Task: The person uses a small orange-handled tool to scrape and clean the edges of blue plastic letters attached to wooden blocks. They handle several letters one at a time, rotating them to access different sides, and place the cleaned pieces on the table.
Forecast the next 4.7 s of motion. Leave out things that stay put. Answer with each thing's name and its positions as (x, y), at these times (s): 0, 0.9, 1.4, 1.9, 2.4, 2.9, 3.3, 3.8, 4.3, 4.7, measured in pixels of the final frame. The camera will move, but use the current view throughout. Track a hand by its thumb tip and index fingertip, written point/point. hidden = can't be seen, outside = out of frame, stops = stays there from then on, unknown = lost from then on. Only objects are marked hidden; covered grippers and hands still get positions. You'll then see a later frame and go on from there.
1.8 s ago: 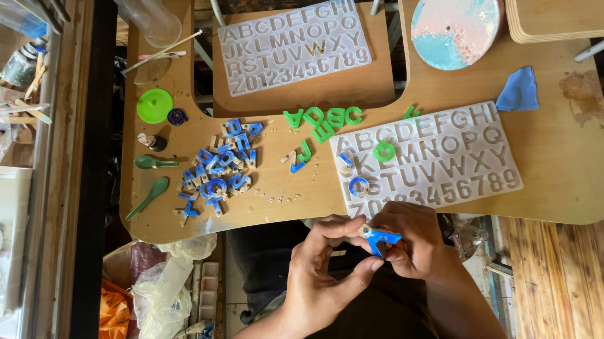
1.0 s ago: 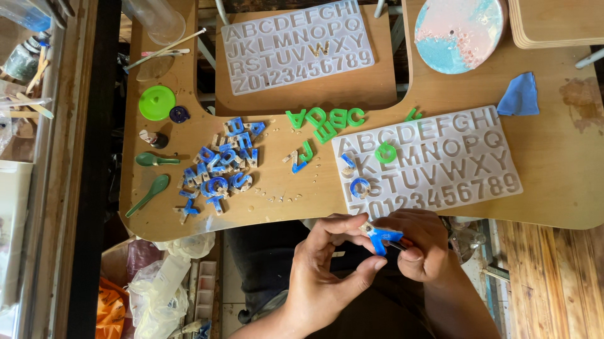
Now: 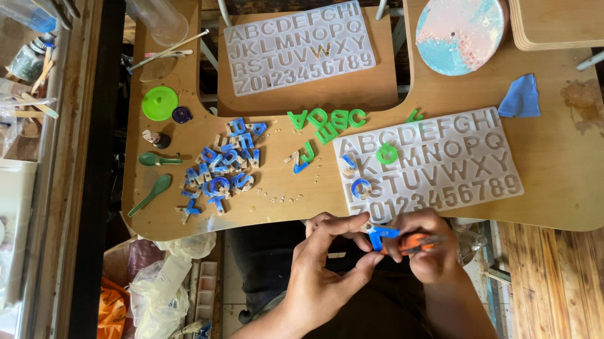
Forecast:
small orange-handled tool: (420, 242) (447, 235) (435, 248) (434, 260) (434, 253) (433, 250) (444, 263) (443, 262) (441, 244) (424, 257)
blue and beige letter Y: (379, 234) (392, 245) (379, 240) (379, 245) (380, 251) (385, 253) (385, 256) (380, 257) (384, 250) (369, 237)
left hand: (381, 256)/(364, 219) (378, 258)/(369, 230) (365, 246)/(364, 244) (368, 249)/(359, 254) (375, 263)/(351, 252) (381, 265)/(363, 259) (372, 256)/(369, 252) (369, 255)/(362, 253) (377, 261)/(376, 242) (368, 245)/(366, 228)
right hand: (415, 256)/(396, 231) (413, 238)/(401, 223) (398, 242)/(394, 232) (400, 248)/(399, 240) (394, 247)/(396, 238) (394, 245)/(396, 236) (408, 260)/(404, 249) (406, 262)/(405, 254) (404, 245)/(400, 234) (384, 242)/(394, 235)

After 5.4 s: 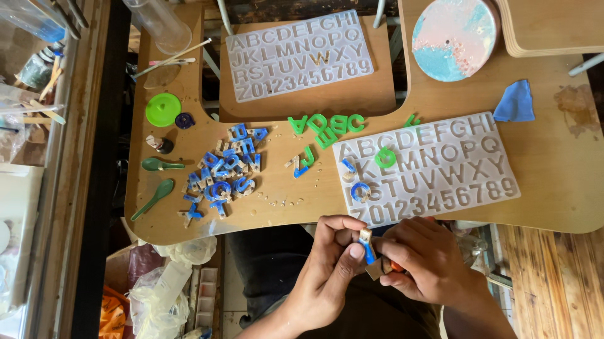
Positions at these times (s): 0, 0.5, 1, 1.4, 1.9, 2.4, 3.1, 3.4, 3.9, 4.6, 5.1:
small orange-handled tool: (394, 266) (390, 254) (406, 252) (398, 250) hidden hidden hidden hidden hidden hidden (406, 250)
blue and beige letter Y: (366, 246) (373, 254) (373, 258) (376, 263) (377, 263) (376, 263) (378, 262) (379, 262) (378, 261) (375, 256) (359, 253)
left hand: (357, 248)/(363, 232) (362, 255)/(368, 237) (366, 261)/(370, 239) (374, 265)/(380, 247) (373, 262)/(381, 246) (373, 262)/(381, 247) (375, 264)/(384, 246) (375, 263)/(382, 249) (374, 262)/(380, 250) (366, 255)/(374, 243) (357, 253)/(353, 236)
right hand: (385, 282)/(374, 245) (390, 267)/(371, 232) (414, 263)/(390, 248) (405, 254)/(393, 252) (402, 256)/(396, 256) (398, 259)/(400, 260) (399, 257)/(385, 249) (401, 259)/(396, 259) (397, 259)/(397, 254) (390, 258)/(396, 254) (376, 250)/(369, 240)

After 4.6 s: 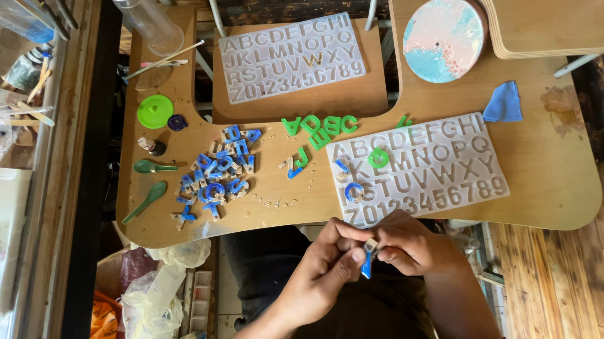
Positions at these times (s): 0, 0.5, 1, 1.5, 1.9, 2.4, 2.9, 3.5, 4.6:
small orange-handled tool: hidden (398, 249) (415, 250) (403, 246) (381, 242) (385, 240) (407, 251) (404, 258) (380, 192)
blue and beige letter Y: (368, 255) (353, 252) (361, 241) (358, 229) (347, 221) (353, 220) (367, 230) (366, 231) (358, 179)
left hand: (359, 254)/(367, 242) (351, 253)/(347, 236) (357, 253)/(352, 219) (348, 239)/(344, 223) (335, 223)/(336, 219) (345, 221)/(339, 220) (349, 236)/(337, 230) (353, 233)/(345, 230) (225, 171)/(217, 159)
right hand: (384, 257)/(389, 253) (370, 249)/(362, 239) (372, 250)/(383, 238) (365, 248)/(379, 238) (358, 239)/(363, 232) (363, 234)/(370, 229) (376, 247)/(384, 238) (368, 247)/(379, 240) (373, 197)/(380, 179)

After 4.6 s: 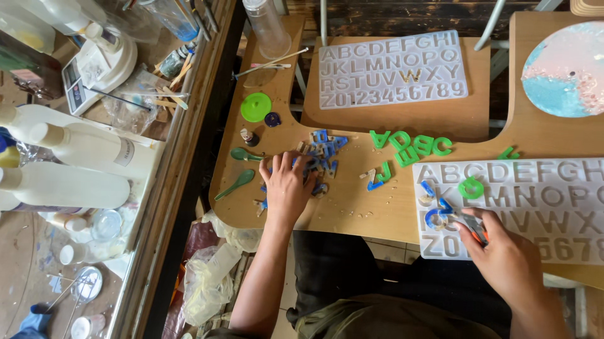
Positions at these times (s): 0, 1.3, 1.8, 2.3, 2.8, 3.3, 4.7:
small orange-handled tool: (470, 226) (520, 305) (541, 324) (539, 323) (487, 317) (485, 311) (522, 318)
blue and beige letter Y: (445, 207) (459, 213) stops
blue and beige letter R: hidden (458, 263) (470, 282) (480, 311) (482, 314) (476, 308) (469, 294)
left hand: (312, 173)/(308, 160) (467, 294)/(466, 270) (476, 314)/(465, 287) (486, 338)/(482, 292) outside/(484, 295) (483, 337)/(478, 291) (480, 318)/(482, 280)
right hand: (461, 230)/(472, 213) (473, 282)/(484, 271) (485, 298)/(501, 291) outside/(528, 314) (496, 321)/(474, 296) (491, 319)/(468, 310) (480, 316)/(495, 307)

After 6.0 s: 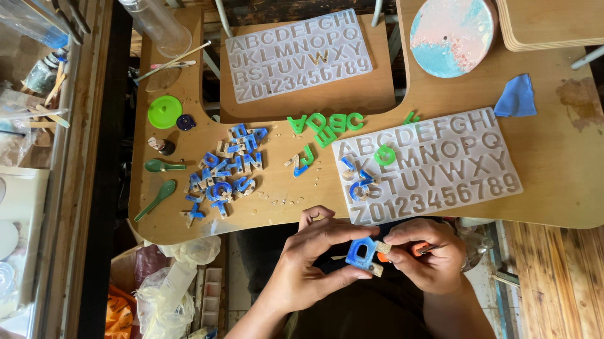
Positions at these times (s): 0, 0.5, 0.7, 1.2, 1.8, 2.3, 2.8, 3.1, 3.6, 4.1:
blue and beige letter R: (366, 254) (369, 252) (371, 253) (368, 256) (365, 234) (365, 239) (369, 234) (369, 234) (368, 232) (365, 236)
left hand: (371, 277)/(371, 236) (369, 275)/(361, 236) (369, 274)/(356, 243) (374, 281)/(368, 243) (349, 243)/(355, 219) (342, 236)/(341, 232) (367, 266)/(347, 228) (365, 265)/(348, 226) (361, 252)/(348, 225) (355, 239)/(344, 231)

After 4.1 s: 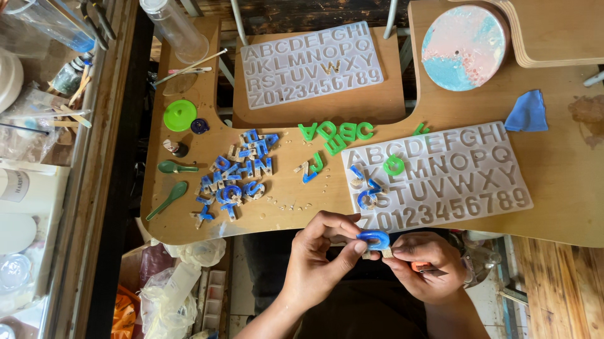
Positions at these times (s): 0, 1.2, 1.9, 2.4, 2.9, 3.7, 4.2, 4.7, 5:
small orange-handled tool: (423, 267) (409, 247) (432, 247) (424, 247) (408, 244) (408, 249) (413, 251) (404, 249) (411, 255)
blue and beige letter R: (375, 242) (367, 232) (339, 194) stops
blue and beige letter S: (255, 190) (255, 190) (255, 190) (259, 187) (262, 184) (270, 185) (284, 190) (377, 238) (384, 242)
left hand: (365, 244)/(355, 236) (359, 236)/(355, 221) (337, 195)/(326, 192) (280, 189)/(268, 179) (260, 198)/(246, 173) (280, 192)/(273, 181) (284, 200)/(280, 184) (371, 256)/(364, 229) (378, 263)/(371, 233)
right hand: (388, 256)/(400, 252) (389, 244)/(387, 228) (436, 229)/(429, 219) (425, 226)/(419, 217) (404, 228)/(397, 216) (402, 232)/(394, 222) (402, 238)/(394, 226) (383, 245)/(378, 227) (390, 252)/(385, 232)

